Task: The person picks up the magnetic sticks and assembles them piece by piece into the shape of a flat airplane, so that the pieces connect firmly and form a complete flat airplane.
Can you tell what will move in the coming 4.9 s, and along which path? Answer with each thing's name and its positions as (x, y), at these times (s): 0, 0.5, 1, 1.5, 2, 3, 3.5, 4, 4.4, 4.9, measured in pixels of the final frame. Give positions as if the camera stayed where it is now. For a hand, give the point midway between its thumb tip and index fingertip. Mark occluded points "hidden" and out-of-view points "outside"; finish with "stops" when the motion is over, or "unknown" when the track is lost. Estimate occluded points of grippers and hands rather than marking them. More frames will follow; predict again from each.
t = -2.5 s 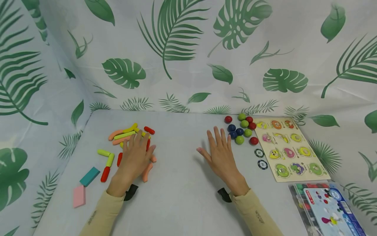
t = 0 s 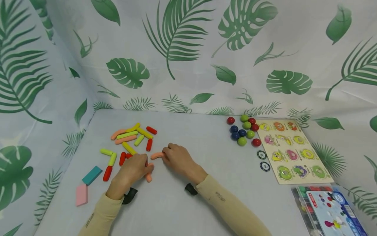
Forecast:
curved peach magnetic stick: (148, 174) (152, 171) (153, 171) (153, 171) (153, 171) (161, 170) (162, 169) (162, 171) (160, 170) (159, 169)
curved peach magnetic stick: (158, 155) (163, 154) (164, 156) (165, 155) (174, 148) (166, 153) (163, 155) (166, 154) (160, 152) (161, 151)
left hand: (156, 168) (161, 162) (161, 164) (161, 164) (161, 164) (167, 161) (168, 161) (169, 157) (165, 158) (154, 148)
right hand: (170, 156) (175, 156) (176, 156) (176, 154) (179, 148) (175, 151) (173, 153) (178, 152) (190, 151) (198, 151)

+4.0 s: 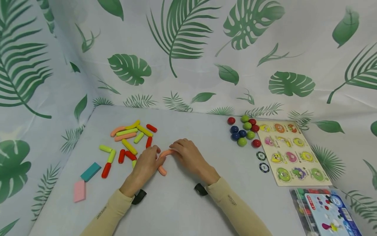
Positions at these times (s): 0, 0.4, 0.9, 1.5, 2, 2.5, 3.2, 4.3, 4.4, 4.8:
short red magnetic stick: (148, 142) (148, 142) (148, 142) (158, 139) (187, 153) (185, 154) (179, 149) (175, 149) stops
left hand: (169, 156) (165, 156) (154, 146) (164, 143) (191, 154) (173, 149) (169, 151) (159, 142) (152, 139) (146, 140)
right hand: (178, 150) (190, 150) (199, 151) (209, 149) (210, 149) (201, 152) (188, 150) (185, 149) (188, 150) (201, 151)

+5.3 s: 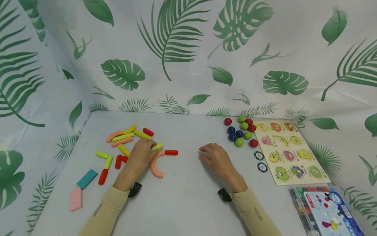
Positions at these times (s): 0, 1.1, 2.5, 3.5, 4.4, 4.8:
short lime magnetic stick: (157, 147) (185, 168) (172, 172) (180, 165) (174, 173) (171, 173)
left hand: (165, 149) (172, 170) (171, 172) stops
right hand: (206, 152) (197, 162) (181, 173) (187, 166) (179, 175) (178, 174)

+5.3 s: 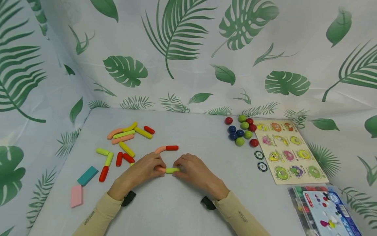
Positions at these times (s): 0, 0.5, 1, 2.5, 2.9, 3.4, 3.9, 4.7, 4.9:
green magnetic ball: (240, 141) (240, 141) (240, 140) (193, 144) (184, 147) stops
left hand: (172, 172) (173, 172) (172, 168) (178, 148) (178, 149) (178, 149) (178, 148) (172, 154) (173, 156)
right hand: (181, 170) (222, 145) (246, 140) (199, 144) (190, 147) (188, 147) (193, 145) (237, 133) (238, 134)

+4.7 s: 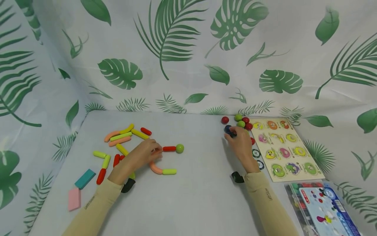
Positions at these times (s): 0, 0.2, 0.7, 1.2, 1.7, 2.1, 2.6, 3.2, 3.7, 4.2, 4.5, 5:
dark blue magnetic ball: (230, 135) (230, 135) (226, 138) (205, 153) (187, 167) (182, 171) stops
short red magnetic stick: (146, 131) (146, 131) (146, 131) (146, 131) (146, 131) (146, 131) (146, 131) (146, 131) (146, 131) (147, 130) (147, 129) (168, 135)
left hand: (169, 154) (170, 157) (175, 168) (177, 172) (177, 171) (177, 171) (177, 171) (175, 170) (158, 138) (154, 130) (155, 130) (175, 137)
right hand: (233, 132) (234, 133) (230, 138) (210, 152) (193, 168) (187, 171) (186, 171) (185, 172) (187, 172) (190, 171) (192, 170) (199, 169)

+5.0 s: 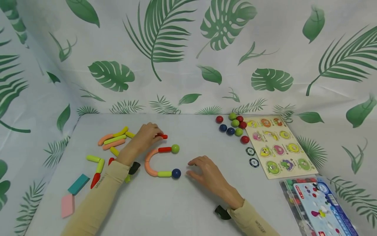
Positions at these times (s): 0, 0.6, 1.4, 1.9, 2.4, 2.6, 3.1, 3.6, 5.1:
short red magnetic stick: (163, 136) (195, 159) (192, 160) (190, 155) (179, 137) (176, 135) (175, 139) (175, 142) (174, 144)
dark blue magnetic ball: (223, 128) (223, 128) (223, 128) (223, 128) (223, 128) (223, 128) (223, 128) (223, 128) (195, 130)
left hand: (170, 138) (201, 160) (181, 150) (177, 150) (178, 150) (178, 151) (179, 151) (179, 152) (180, 155)
right hand: (194, 169) (209, 166) (202, 161) (195, 156) (186, 138) (182, 137) (182, 138) (187, 138) (200, 128)

